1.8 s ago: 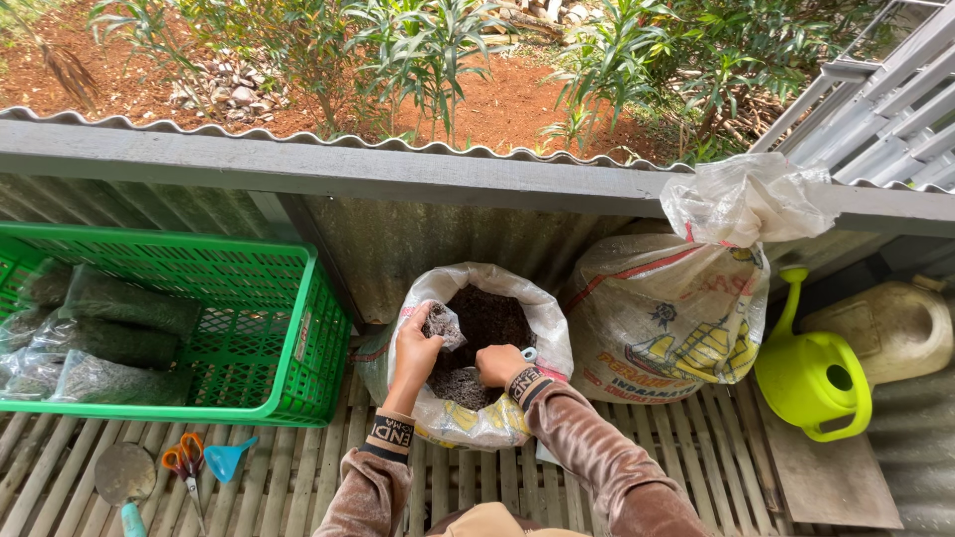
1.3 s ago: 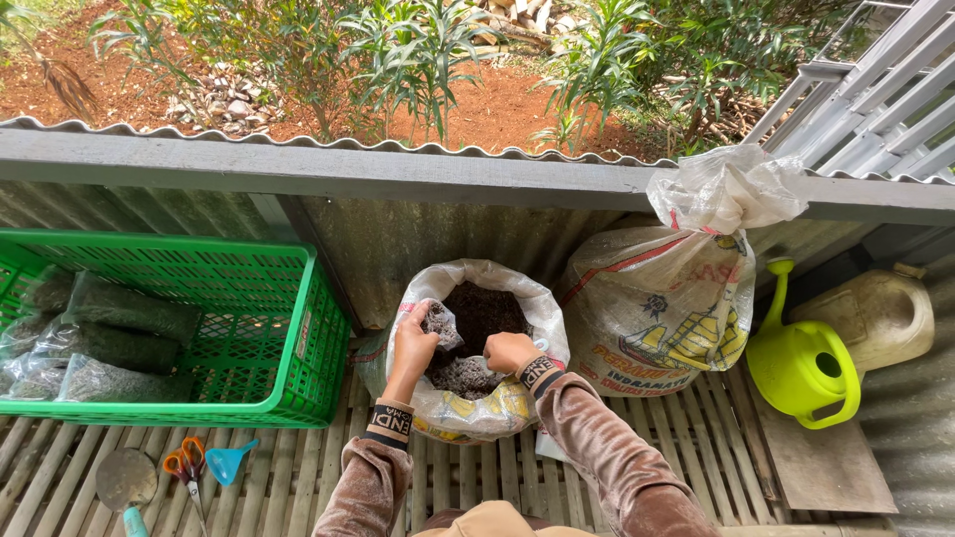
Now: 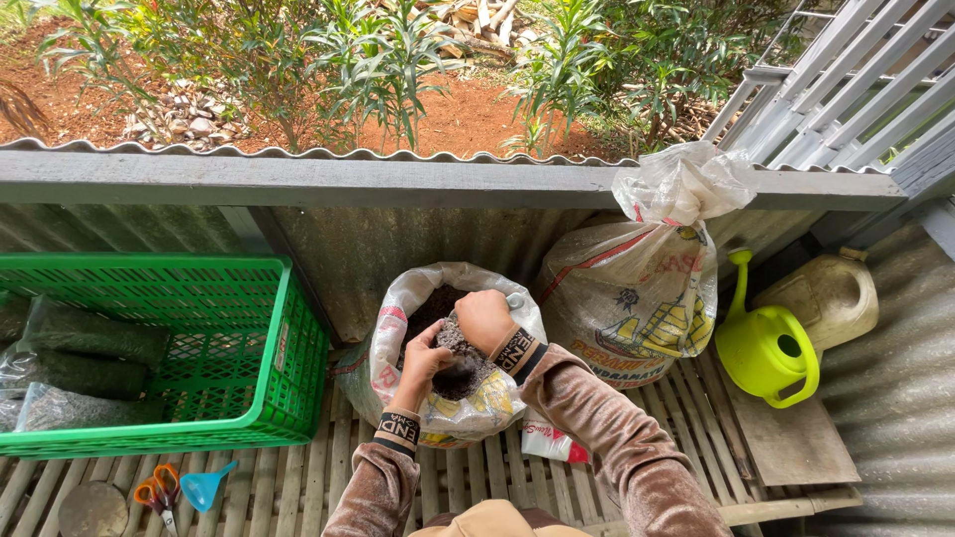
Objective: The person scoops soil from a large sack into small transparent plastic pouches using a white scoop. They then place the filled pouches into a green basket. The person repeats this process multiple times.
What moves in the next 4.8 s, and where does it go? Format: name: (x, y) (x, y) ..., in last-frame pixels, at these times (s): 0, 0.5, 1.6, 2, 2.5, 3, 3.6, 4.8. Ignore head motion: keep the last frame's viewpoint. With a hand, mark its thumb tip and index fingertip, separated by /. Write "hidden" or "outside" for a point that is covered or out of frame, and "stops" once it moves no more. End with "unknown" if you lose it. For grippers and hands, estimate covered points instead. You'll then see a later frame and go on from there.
small transparent plastic pouch: (454, 352) (448, 343) (447, 346) (435, 319) (433, 322) (446, 330) (465, 359) (463, 350)
white plastic scoop: (458, 331) (475, 307) (480, 324) (476, 364) (460, 383) (481, 335) (464, 331) (469, 299)
left hand: (450, 355)/(445, 322) (443, 354)/(435, 322) (437, 352)/(436, 321) (426, 323)/(419, 290) (422, 328)/(420, 295) (439, 340)/(443, 307) (462, 348)/(460, 313) (454, 355)/(453, 324)
right hand: (471, 317)/(474, 319) (495, 324)/(499, 312) (494, 333)/(503, 331) (485, 348)/(488, 352) (479, 377)/(472, 373) (507, 335)/(495, 328) (480, 321)/(483, 321) (476, 333)/(479, 317)

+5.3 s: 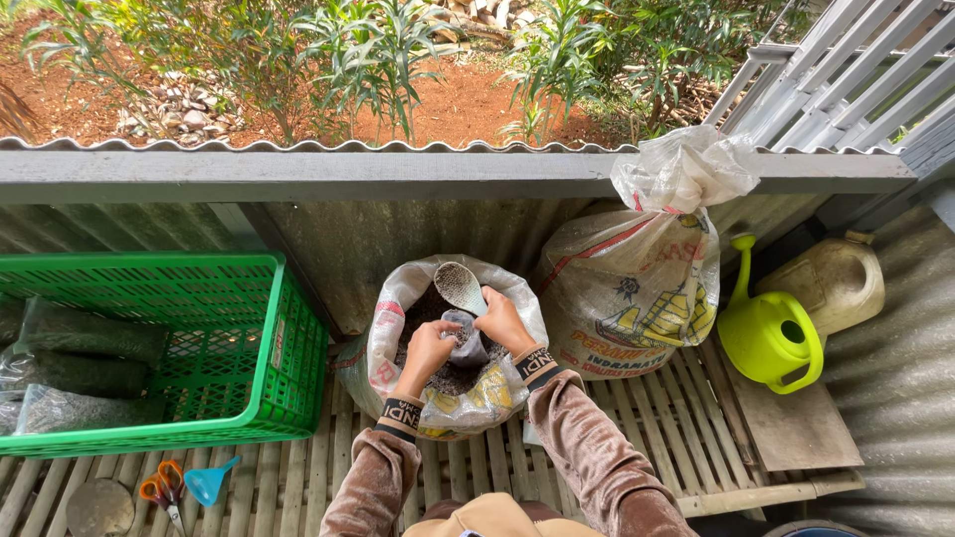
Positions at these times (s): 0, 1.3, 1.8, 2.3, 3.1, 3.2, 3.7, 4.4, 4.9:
small transparent plastic pouch: (464, 340) (437, 297) (428, 288) (428, 291) (431, 312) (432, 314) (461, 329) (443, 332) (445, 330)
white plastic scoop: (463, 289) (452, 374) (438, 359) (449, 350) (460, 358) (463, 355) (477, 314) (453, 309) (456, 285)
left hand: (453, 342)/(456, 328) (419, 301)/(424, 273) (412, 300)/(414, 271) (412, 299)/(415, 269) (414, 318)/(421, 288) (414, 321)/(422, 291) (452, 332)/(460, 304) (438, 331)/(435, 300) (437, 334)/(440, 301)
right hand: (474, 323)/(472, 303) (467, 369)/(463, 366) (429, 359)/(432, 357) (448, 355)/(449, 356) (478, 350)/(458, 343) (488, 345)/(468, 337) (495, 314)/(489, 312) (465, 303)/(468, 306) (459, 319)/(462, 314)

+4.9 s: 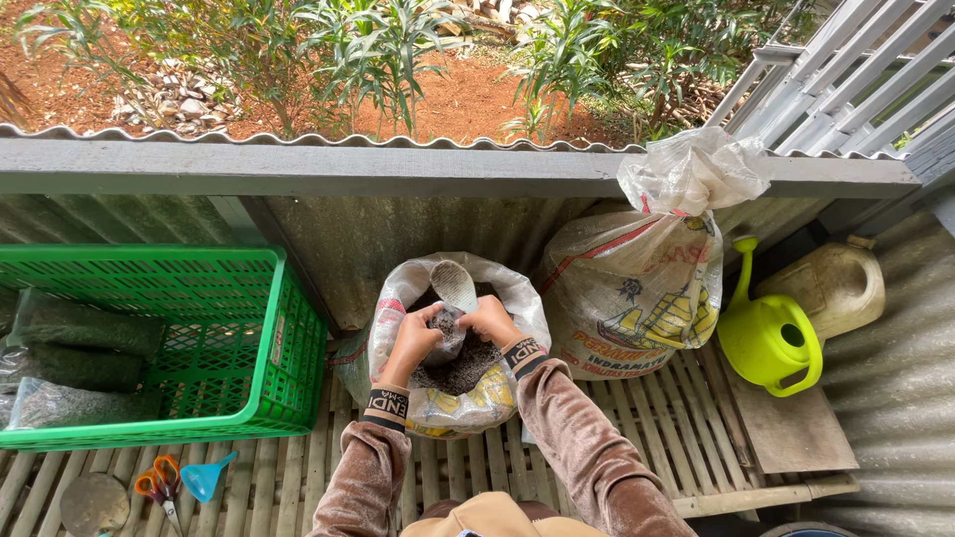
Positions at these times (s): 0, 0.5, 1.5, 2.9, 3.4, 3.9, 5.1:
small transparent plastic pouch: (445, 333) (441, 322) (434, 322) (433, 322) (440, 324) (463, 330) (425, 322)
white plastic scoop: (457, 288) (471, 280) (510, 325) (462, 370) (479, 323) (477, 318) (490, 321)
left hand: (437, 336)/(441, 303) (420, 318)/(432, 296) (413, 323)/(420, 297) (420, 328)/(419, 296) (431, 340)/(432, 303) (458, 336)/(460, 302) (419, 324)/(418, 287)
right hand: (460, 322)/(463, 317) (481, 304)/(490, 294) (506, 340)/(508, 343) (478, 365)/(454, 355) (506, 324)/(482, 310) (492, 312)/(488, 313) (502, 315)/(503, 317)

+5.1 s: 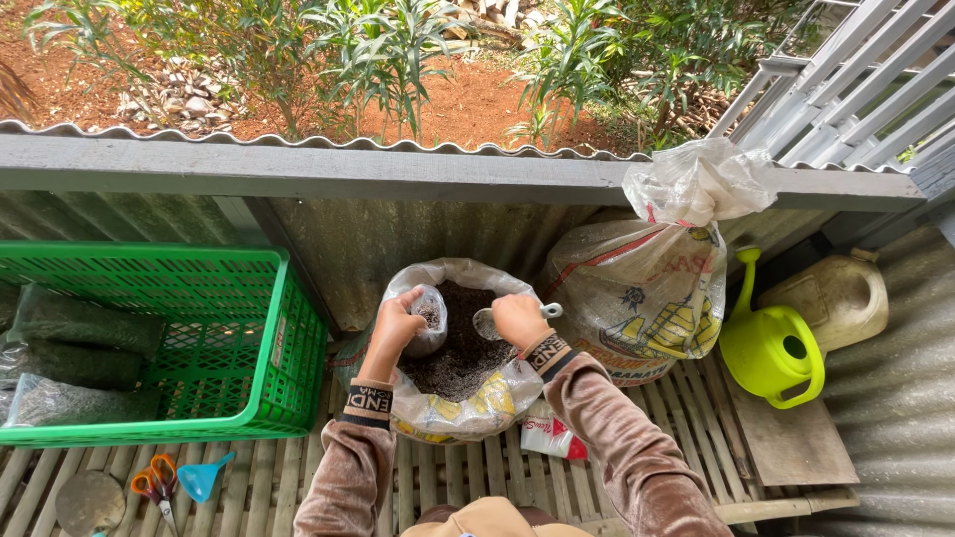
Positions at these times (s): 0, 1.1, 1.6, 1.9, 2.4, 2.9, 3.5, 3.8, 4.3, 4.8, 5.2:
small transparent plastic pouch: (427, 321) (424, 314) (444, 318) (464, 330) (452, 333) (442, 330) (444, 332) (449, 333) stops
white plastic scoop: (492, 321) (459, 360) (491, 320) (487, 314) (464, 314) (495, 323) (486, 353) stops
left hand: (421, 322)/(420, 285) (414, 319)/(413, 281) (439, 328)/(443, 290) (463, 333)/(468, 299) (452, 333)/(453, 295) (428, 336)/(436, 302) (433, 336)/(439, 306) (429, 330)/(439, 307) (441, 321)/(430, 305) (430, 326)/(425, 313) (432, 318)/(431, 313)
right hand: (504, 315)/(505, 316) (484, 353)/(462, 348) (518, 323)/(496, 312) (498, 309)/(499, 308) (471, 313)/(474, 311) (502, 321)/(504, 324) (460, 316)/(460, 321) (474, 307)/(477, 311) (468, 313)/(469, 313) (469, 322)/(465, 313) (472, 324)/(470, 326)

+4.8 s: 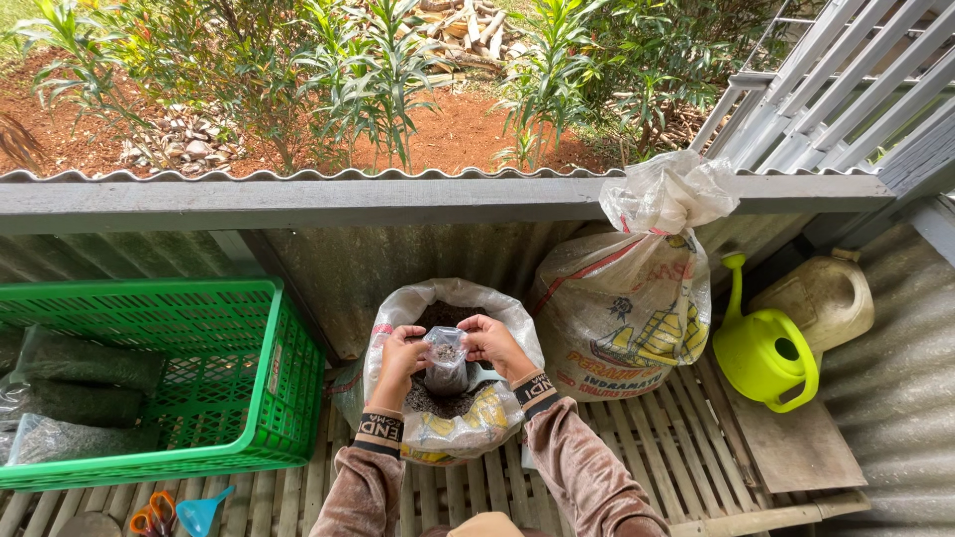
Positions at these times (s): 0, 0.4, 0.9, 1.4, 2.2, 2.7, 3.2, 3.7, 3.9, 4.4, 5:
small transparent plastic pouch: (445, 359) (449, 357) (452, 351) (455, 339) (413, 320) (421, 317) (424, 322) (442, 336) (452, 338) (469, 344) (449, 333)
white plastic scoop: (480, 374) (480, 374) (480, 374) (480, 374) (459, 336) (460, 375) (462, 381) (494, 348) (496, 333) (482, 328) (471, 302)
left hand: (427, 345)/(422, 333) (429, 336)/(428, 332) (436, 331)/(431, 329) (441, 329)/(451, 312) (395, 322)/(400, 292) (405, 317)/(412, 288) (410, 318)/(418, 290) (430, 337)/(442, 307) (449, 344)/(460, 309) (467, 346)/(472, 312) (445, 333)/(446, 305)
right hand: (464, 339)/(460, 330) (468, 341)/(466, 343) (467, 318)/(463, 311) (478, 311)/(473, 305) (472, 342)/(474, 345) (479, 376)/(483, 374) (484, 379)/(479, 373) (530, 349)/(524, 344) (531, 336)/(528, 331) (498, 326)/(504, 322) (500, 310)/(503, 312)

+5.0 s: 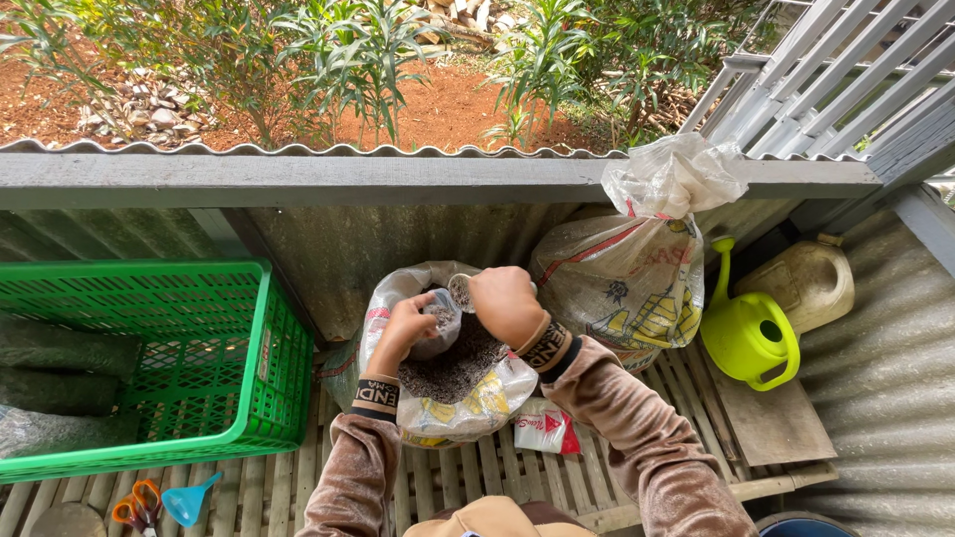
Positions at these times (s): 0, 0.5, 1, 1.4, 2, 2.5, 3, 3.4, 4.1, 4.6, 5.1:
small transparent plastic pouch: (437, 322) (424, 318) (410, 319) (419, 321) (419, 323) (415, 323) (422, 322) (433, 326) (436, 331) (430, 321) (427, 329)
white plastic scoop: (463, 291) (477, 302) (473, 317) (472, 319) (471, 321) (457, 374) (466, 358) (475, 319) (441, 309) (442, 300) (442, 316)
left hand: (433, 322)/(433, 293) (415, 315)/(415, 287) (398, 322)/(401, 292) (411, 324)/(412, 293) (410, 327)/(412, 296) (404, 326)/(407, 295) (412, 326)/(417, 296) (433, 332)/(440, 299) (440, 329)/(450, 298) (429, 317)/(429, 288) (424, 324)/(436, 298)
right hand: (491, 298)/(494, 301) (491, 315)/(493, 318) (484, 328)/(486, 331) (504, 332)/(507, 336) (487, 329)/(488, 332) (476, 373)/(475, 370) (498, 352)/(489, 349) (512, 316)/(502, 316) (459, 306)/(465, 304) (466, 309)/(466, 312) (467, 312)/(471, 317)

